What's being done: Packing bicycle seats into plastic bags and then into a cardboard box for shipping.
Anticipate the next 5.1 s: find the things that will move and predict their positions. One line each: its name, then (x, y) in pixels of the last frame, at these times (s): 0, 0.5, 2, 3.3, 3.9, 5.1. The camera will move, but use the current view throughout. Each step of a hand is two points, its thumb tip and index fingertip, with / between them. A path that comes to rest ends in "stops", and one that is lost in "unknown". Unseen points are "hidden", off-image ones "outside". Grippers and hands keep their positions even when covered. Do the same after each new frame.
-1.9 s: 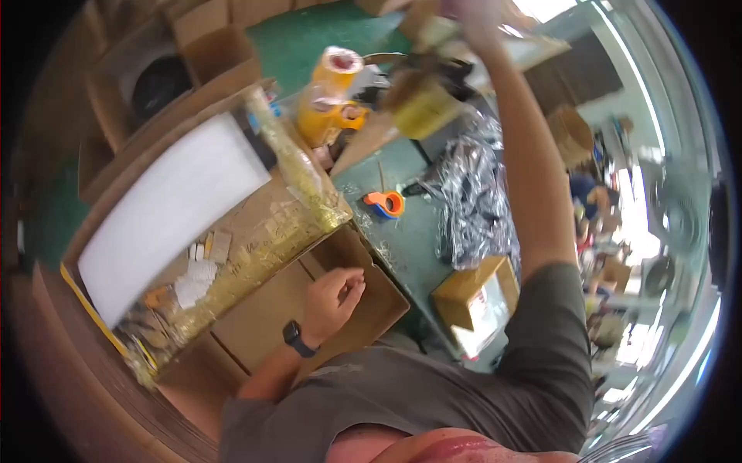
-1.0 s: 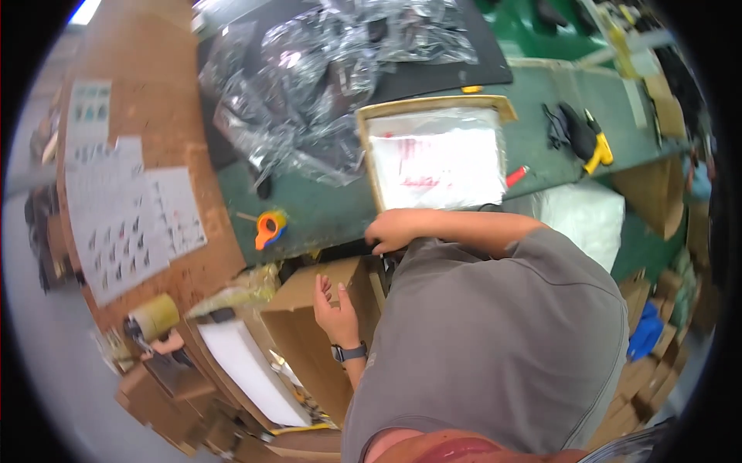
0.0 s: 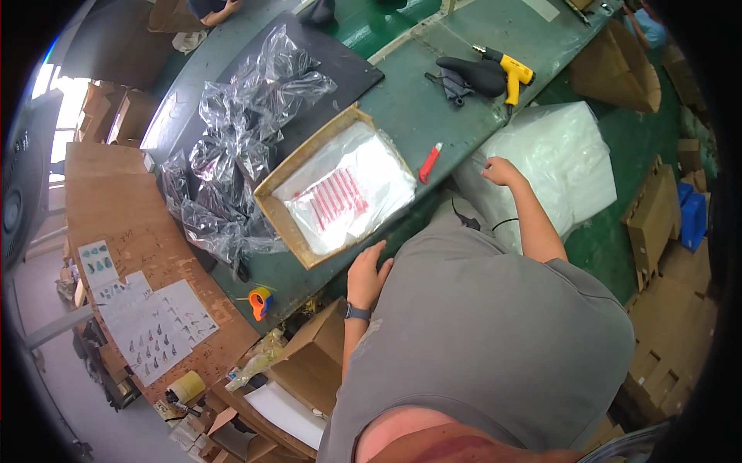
yellow and black heat gun: (514, 72) (508, 76) (561, 121) (530, 95) (518, 58) (496, 71)
black bicycle seat: (478, 76) (478, 76) (402, 113) (411, 121) stops
small yellow utility knife: (346, 113) (346, 113) (346, 113) (346, 112) (376, 95) (444, 73)
left hand: (391, 262)/(384, 243) (430, 195)/(418, 179) (425, 142)/(402, 139) (368, 101)/(365, 100) (377, 97)/(374, 107) (346, 201)/(325, 198)
right hand: (480, 175)/(485, 169) (506, 89)/(513, 96) (550, 139)/(552, 136) (521, 118)/(523, 114) (513, 82)/(514, 79) (497, 97)/(496, 95)

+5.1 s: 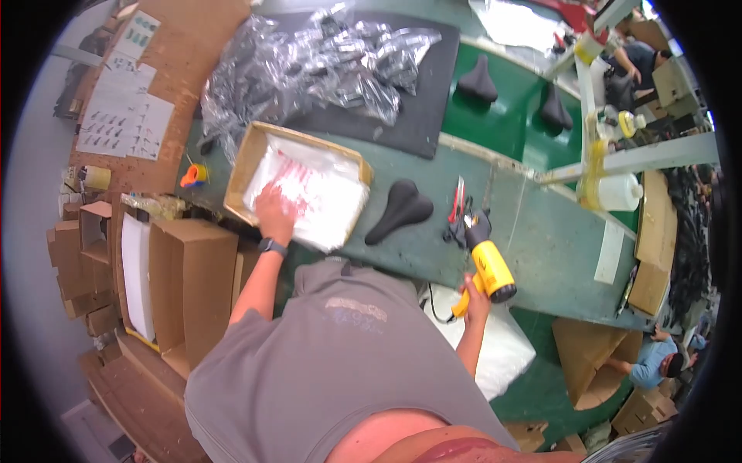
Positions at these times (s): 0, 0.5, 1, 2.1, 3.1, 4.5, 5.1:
yellow and black heat gun: (489, 266) (452, 264) (448, 244) (427, 280) (432, 278) (415, 285) (345, 325)
black bicycle seat: (401, 210) (401, 210) (401, 210) (401, 210) (401, 210) (351, 194) (334, 189)
shallow cardboard box of plastic bags: (300, 188) (318, 185) (320, 175) (305, 181) (249, 176) stops
left hand: (291, 203)/(280, 186) (256, 169)/(256, 178) (123, 2)/(126, 6) (258, 176)/(250, 168) (290, 177)/(294, 166) (350, 231)/(338, 207) (335, 207)/(350, 225)
right hand: (467, 278)/(470, 274) (428, 276)/(439, 273) (422, 256)/(440, 253) (402, 282)/(419, 283) (411, 288)/(417, 287) (393, 286)/(398, 288) (320, 329)/(329, 323)

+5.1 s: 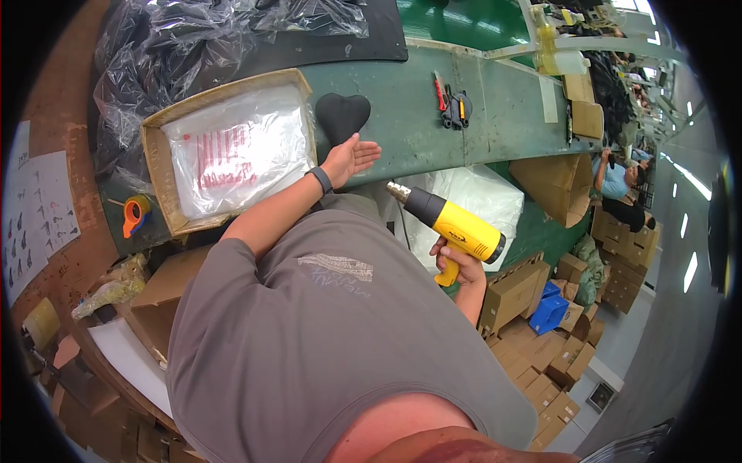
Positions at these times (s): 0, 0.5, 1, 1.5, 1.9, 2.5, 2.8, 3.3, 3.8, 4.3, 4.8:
yellow and black heat gun: (461, 228) (485, 209) (445, 194) (430, 181) (421, 173) (432, 181) (427, 178) stops
black bicycle seat: (342, 117) (344, 121) (354, 159) (343, 142) (341, 142) (342, 142) (342, 142) (341, 143) (341, 143) hidden hidden
left hand: (356, 134)/(376, 145) (352, 150)/(329, 143) (329, 167)/(333, 148) (308, 156)/(309, 133) (310, 152)/(305, 129) (310, 147)/(305, 129) (310, 147)/(305, 131) (307, 148)/(302, 132) (304, 148)/(301, 132) unknown
right hand: (442, 248)/(440, 239) (459, 221)/(461, 215) (426, 215)/(427, 212) (412, 202)/(413, 200) (404, 196)/(405, 192) (414, 200)/(415, 198) (411, 199)/(412, 196) (408, 197)/(409, 193) (410, 199)/(411, 196) (408, 200)/(409, 197) (410, 194)/(412, 192)

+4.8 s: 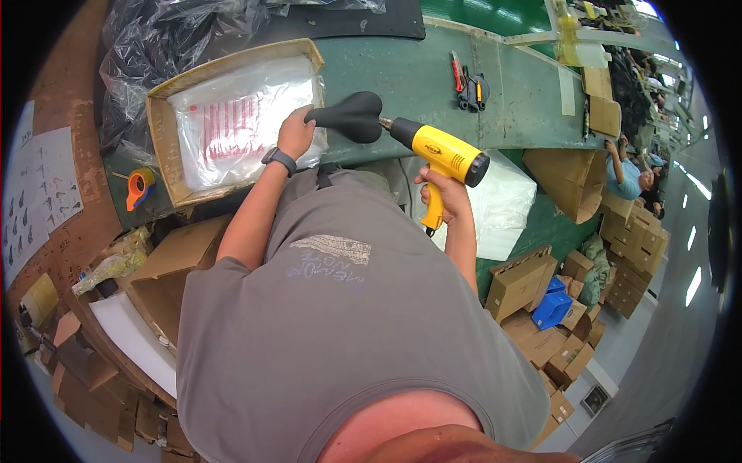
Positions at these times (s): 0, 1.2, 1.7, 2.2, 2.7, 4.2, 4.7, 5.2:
yellow and black heat gun: (443, 152) (431, 151) (436, 184) (432, 191) (431, 207) (413, 225) (410, 223) (422, 228)
black bicycle seat: hidden (353, 116) (356, 117) (356, 126) (359, 128) (365, 128) stops
right hand: (423, 172)/(424, 170) (416, 174)/(416, 173) (417, 201)/(418, 199) (415, 209)/(413, 207) (418, 225)/(416, 222) (402, 250)/(413, 233) (399, 249)/(412, 232) (409, 252)/(421, 238)

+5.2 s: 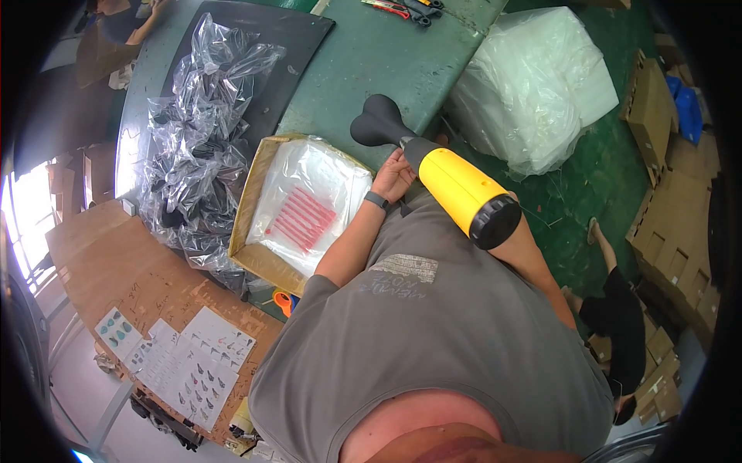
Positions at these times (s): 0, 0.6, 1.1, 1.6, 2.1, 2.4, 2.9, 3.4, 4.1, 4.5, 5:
yellow and black heat gun: (460, 191) (462, 191) (464, 178) (459, 173) (463, 175) (465, 176) (476, 168) (485, 136) (480, 95) (475, 75) (480, 71)
left hand: (410, 160)/(411, 146) (416, 161)/(417, 148) (422, 165)/(419, 152) (420, 168)/(418, 154) (420, 167)/(418, 154) (419, 167)/(419, 152) (410, 169)/(410, 156) (365, 138)/(364, 129) (342, 145)/(331, 130) (353, 148)/(331, 144) (408, 186)/(384, 182)
right hand: (464, 225)/(467, 200) (465, 222)/(468, 206) (463, 210)/(468, 186) (457, 207)/(466, 181) (456, 210)/(467, 183) (467, 212)/(472, 189) (469, 201)/(476, 191) (476, 166)/(479, 162) (479, 125)/(480, 121) (483, 105)/(483, 102) (492, 100)/(489, 94)

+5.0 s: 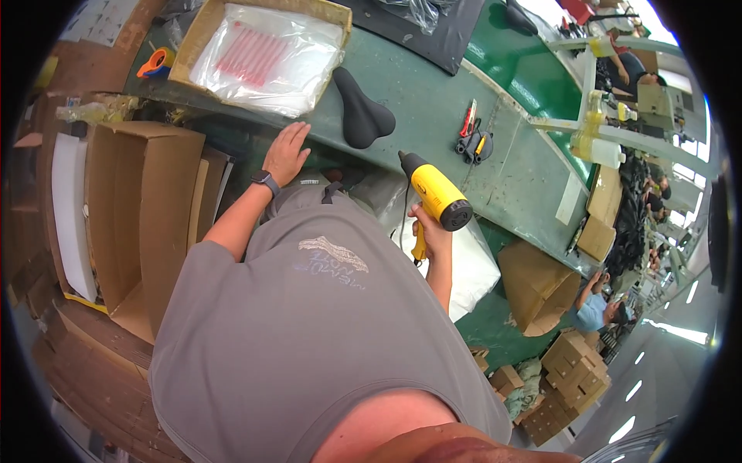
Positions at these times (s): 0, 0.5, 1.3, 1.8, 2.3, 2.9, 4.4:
yellow and black heat gun: (436, 193) (429, 174) (414, 131) (429, 130) (428, 142) (422, 141) (429, 157)
left hand: (305, 149)/(307, 125) (278, 212)/(272, 200) (306, 244)/(304, 241) (308, 218)/(304, 217) (294, 212)/(293, 213) (300, 226)/(298, 225) (281, 142)/(286, 131)
right hand: (413, 208)/(416, 205) (409, 194)/(413, 190) (410, 155)/(416, 155) (422, 154)/(426, 152) (419, 166)/(423, 165) (414, 164)/(419, 160) (407, 179)/(411, 175)

